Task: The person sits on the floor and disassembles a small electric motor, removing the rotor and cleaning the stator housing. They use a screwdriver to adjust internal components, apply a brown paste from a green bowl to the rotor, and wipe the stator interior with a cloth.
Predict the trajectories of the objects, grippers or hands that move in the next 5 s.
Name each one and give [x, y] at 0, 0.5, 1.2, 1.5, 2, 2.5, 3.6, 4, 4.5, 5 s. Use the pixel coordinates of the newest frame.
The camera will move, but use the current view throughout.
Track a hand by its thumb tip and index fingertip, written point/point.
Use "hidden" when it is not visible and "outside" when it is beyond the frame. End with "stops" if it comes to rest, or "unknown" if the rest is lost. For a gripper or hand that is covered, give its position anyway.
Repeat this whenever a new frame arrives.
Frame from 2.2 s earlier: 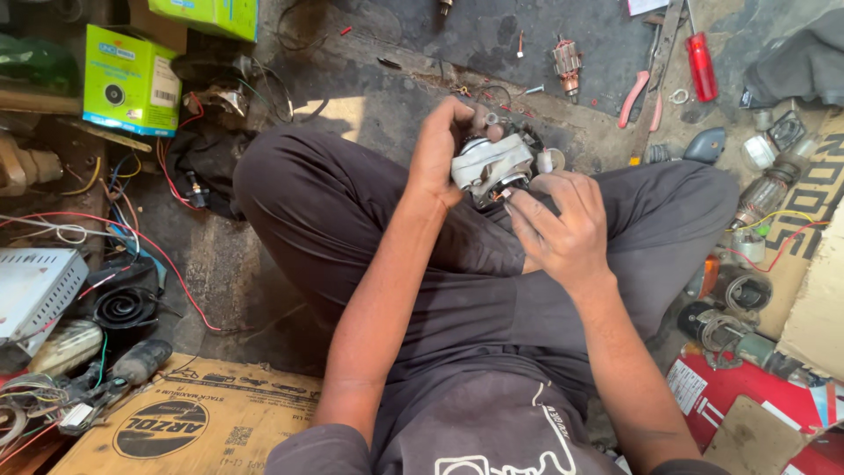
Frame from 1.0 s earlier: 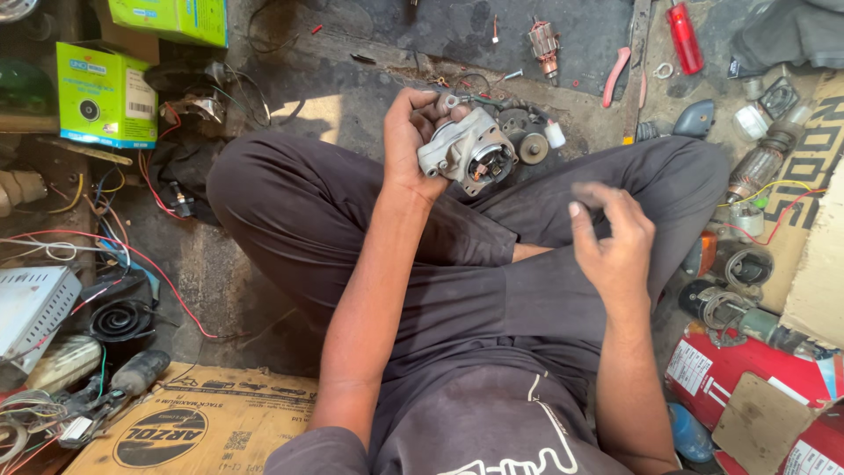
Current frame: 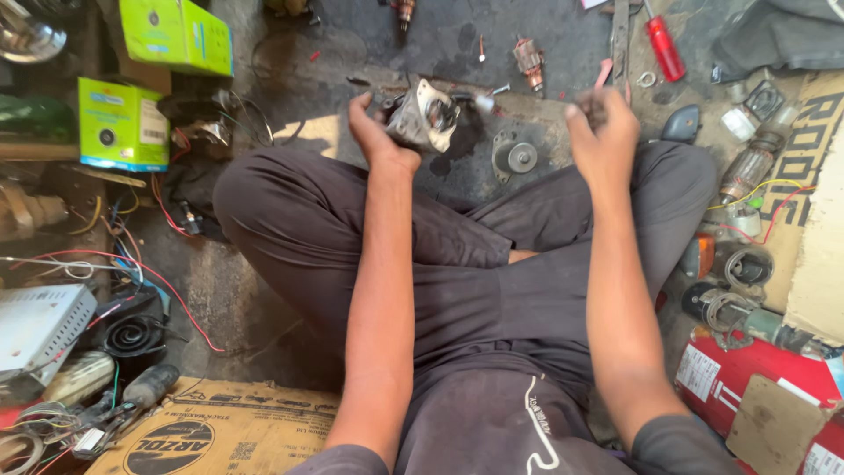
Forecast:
grey metal motor housing with cable: [422, 117] [383, 126] [391, 145] stops
copper-wound rotor with silver core: [529, 61] [528, 61] [485, 160] [488, 149] [464, 124] [499, 166] [523, 209] [524, 203] [526, 212] [529, 219]
piece of brown sandpaper: hidden outside outside outside outside [527, 207] [544, 219] [551, 225] [548, 237] [544, 244]
left hand: [363, 89]/[393, 83] [336, 97]/[348, 100] [465, 121]/[504, 151] [502, 161]/[484, 145] [479, 130]/[469, 118] [528, 177]/[519, 175] [517, 189]/[521, 180] [519, 180]/[520, 170] [523, 194]/[522, 183] [534, 193]/[527, 190]
right hand: [568, 104]/[576, 98] [507, 59]/[531, 53] [604, 124]/[603, 118] [545, 43]/[547, 37] outside [533, 206]/[534, 184] [544, 212]/[542, 200] [531, 218]/[551, 200] [532, 216]/[542, 212] [543, 220]/[563, 231]

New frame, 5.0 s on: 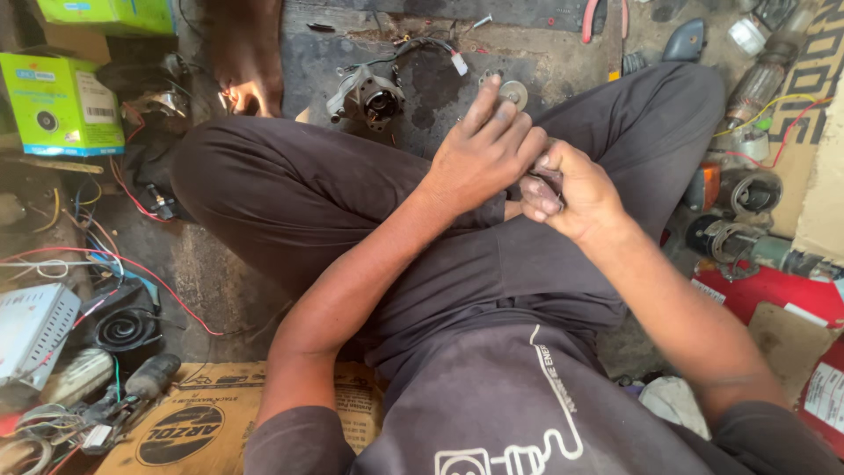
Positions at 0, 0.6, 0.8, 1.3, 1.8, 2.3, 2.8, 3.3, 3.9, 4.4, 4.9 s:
copper-wound rotor with silver core: [521, 165] [524, 175] [523, 173] [524, 175] [525, 177] [528, 173] [540, 141] [519, 162] [510, 164] [508, 167] [503, 165]
piece of brown sandpaper: [541, 191] [533, 198] [542, 191] [533, 205] [529, 207] [532, 207] [551, 196] [555, 205] [534, 212] stops
left hand: [527, 138]/[519, 135] [526, 143]/[526, 140] [525, 146]/[523, 142] [529, 149]/[526, 142] [531, 154]/[528, 146] [534, 156]/[532, 144] [523, 120]/[508, 48] [519, 74]/[542, 78] [493, 76]/[515, 89] [484, 78]/[513, 90] [475, 75]/[508, 85]
right hand: [538, 165]/[560, 175] [533, 177]/[544, 177] [537, 165]/[554, 183] [541, 170]/[557, 183] [539, 172]/[553, 179] [551, 167]/[562, 175] [563, 170]/[585, 173] [558, 179]/[578, 168] [544, 180]/[565, 170] [538, 184]/[566, 186] [527, 178]/[550, 183]

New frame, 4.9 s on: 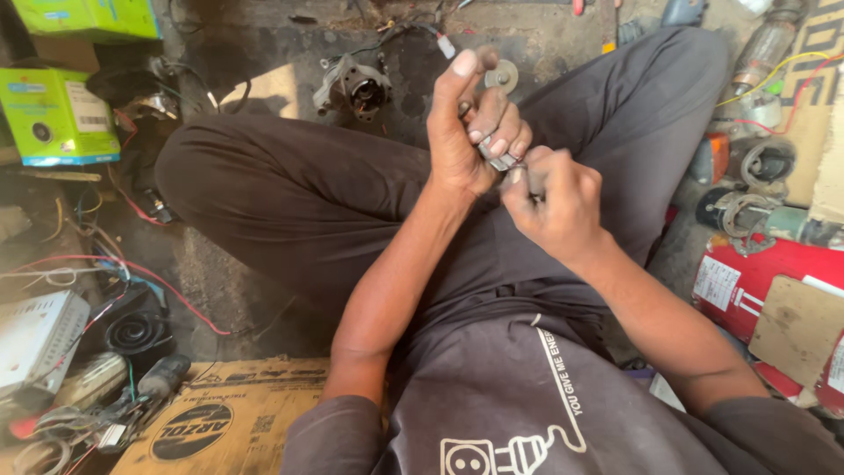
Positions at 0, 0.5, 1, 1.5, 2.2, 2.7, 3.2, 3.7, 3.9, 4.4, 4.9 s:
copper-wound rotor with silver core: [494, 149] [488, 147] [488, 149] [493, 149] [495, 150] [491, 152] [490, 156] [481, 151] [475, 148] [478, 146] [483, 150]
piece of brown sandpaper: [530, 193] [511, 198] [524, 193] [532, 189] [527, 188] [516, 196] [524, 196] [522, 184] [528, 183] [533, 190] [521, 190]
left hand: [460, 57]/[495, 65] [455, 58]/[494, 61] [463, 72]/[502, 64] [462, 55]/[481, 98] [451, 59]/[479, 99] [447, 63]/[474, 100] [437, 68]/[470, 103] [434, 69]/[464, 101] [427, 70]/[457, 99] [430, 66]/[459, 98] [435, 65]/[463, 97]
right hand: [520, 161]/[544, 164] [527, 159]/[548, 150] [520, 162]/[528, 157] [526, 169]/[531, 163] [525, 158]/[547, 155] [530, 160]/[546, 157] [532, 162]/[537, 163] [537, 164]/[540, 155] [514, 165]/[518, 165] [505, 173]/[527, 168] [556, 153]/[546, 159]

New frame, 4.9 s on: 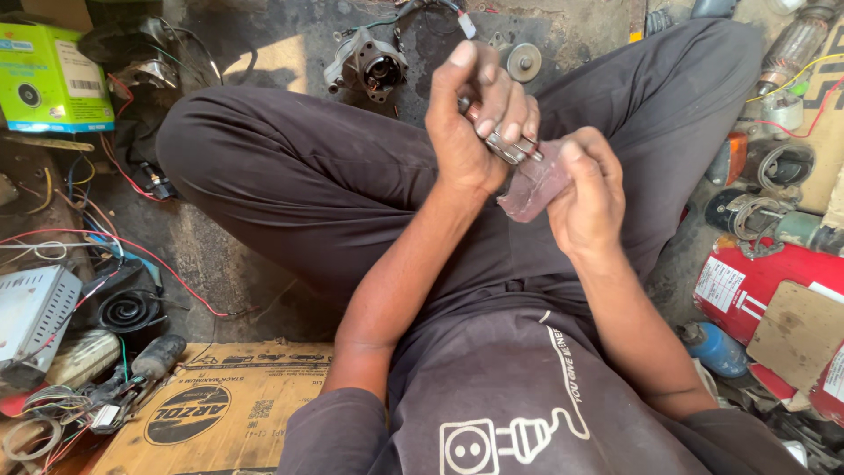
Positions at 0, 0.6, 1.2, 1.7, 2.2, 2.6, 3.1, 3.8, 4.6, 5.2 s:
copper-wound rotor with silver core: [501, 139] [501, 137] [501, 139] [507, 145] [510, 149] [510, 150] [515, 160] [507, 158] [500, 152] [498, 148]
piece of brown sandpaper: [535, 182] [544, 178] [570, 170] [555, 180] [553, 191] [554, 180] [555, 195] [546, 198] [543, 193] [548, 188]
left hand: [457, 45]/[485, 81] [463, 52]/[485, 82] [463, 52]/[486, 84] [475, 59]/[495, 88] [472, 65]/[494, 96] [472, 68]/[492, 96] [489, 74]/[505, 107] [473, 71]/[495, 104] [456, 68]/[498, 92] [435, 71]/[501, 84]
right hand: [575, 146]/[563, 152] [545, 163]/[570, 132] [547, 158]/[571, 145] [533, 170]/[548, 159] [535, 168]/[554, 171] [535, 171]/[557, 170] [551, 170]/[558, 171] [533, 173]/[551, 178] [535, 171]/[546, 176] [535, 168]/[548, 169]

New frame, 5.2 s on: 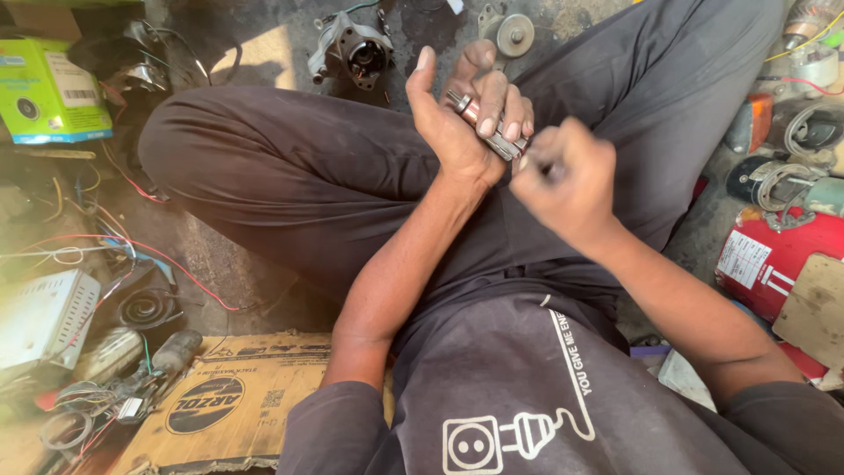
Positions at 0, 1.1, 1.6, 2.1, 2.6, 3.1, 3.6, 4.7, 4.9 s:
copper-wound rotor with silver core: [492, 131] [488, 126] [489, 129] [497, 134] [497, 134] [502, 122] [501, 135] [477, 114] [455, 109]
piece of brown sandpaper: [547, 169] [537, 161] [543, 168] [550, 169] [549, 169] [538, 171] [547, 177] [570, 182] [588, 166]
left hand: [422, 53]/[491, 62] [422, 49]/[490, 53] [426, 51]/[492, 54] [442, 60]/[503, 54] [440, 57]/[503, 49] [462, 38]/[526, 33] [448, 51]/[516, 57] [395, 31]/[467, 27] [368, 28]/[437, 15]
right hand: [534, 149]/[547, 149] [534, 149]/[539, 141] [525, 148]/[547, 144] [535, 151]/[539, 149] [537, 152]/[535, 143] [537, 143]/[550, 140] [536, 152]/[548, 148] [543, 187]/[559, 180] [555, 161]/[579, 146]

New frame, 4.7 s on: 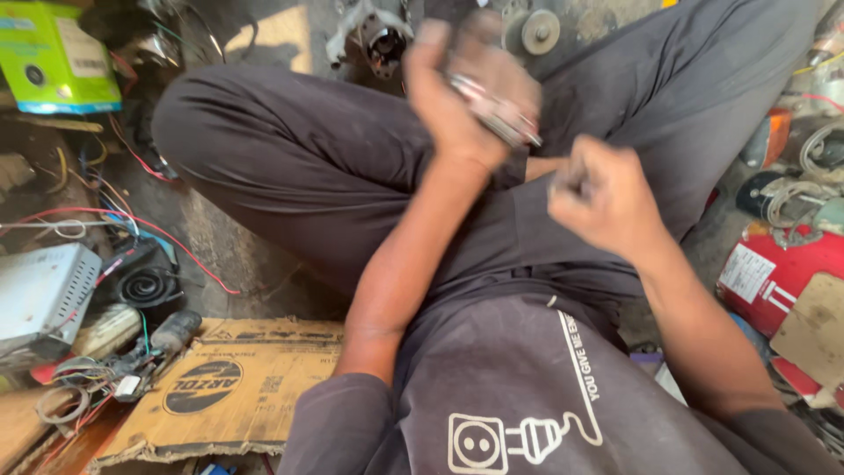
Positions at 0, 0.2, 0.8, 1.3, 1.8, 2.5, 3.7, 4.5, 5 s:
copper-wound rotor with silver core: [494, 111] [473, 104] [495, 115] [500, 117] [505, 122] [510, 127] [511, 125] [466, 109] [483, 116]
piece of brown sandpaper: [582, 186] [602, 171] [547, 168] [553, 167] [546, 175] [559, 170] [557, 177] [578, 179] [549, 168]
left hand: [418, 20]/[492, 21] [390, 16]/[463, 7] [434, 33]/[493, 29] [442, 35]/[499, 35] [449, 38]/[508, 40] [455, 39]/[526, 39] [439, 36]/[530, 34] [364, 20]/outside [411, 33]/[488, 18]
right hand: [554, 189]/[571, 184] [569, 164]/[594, 150] [527, 140]/[546, 147] [539, 145]/[563, 151] [540, 148]/[559, 156] [556, 150]/[555, 145] [541, 156]/[558, 160] [539, 157]/[570, 149] [531, 145]/[554, 148]

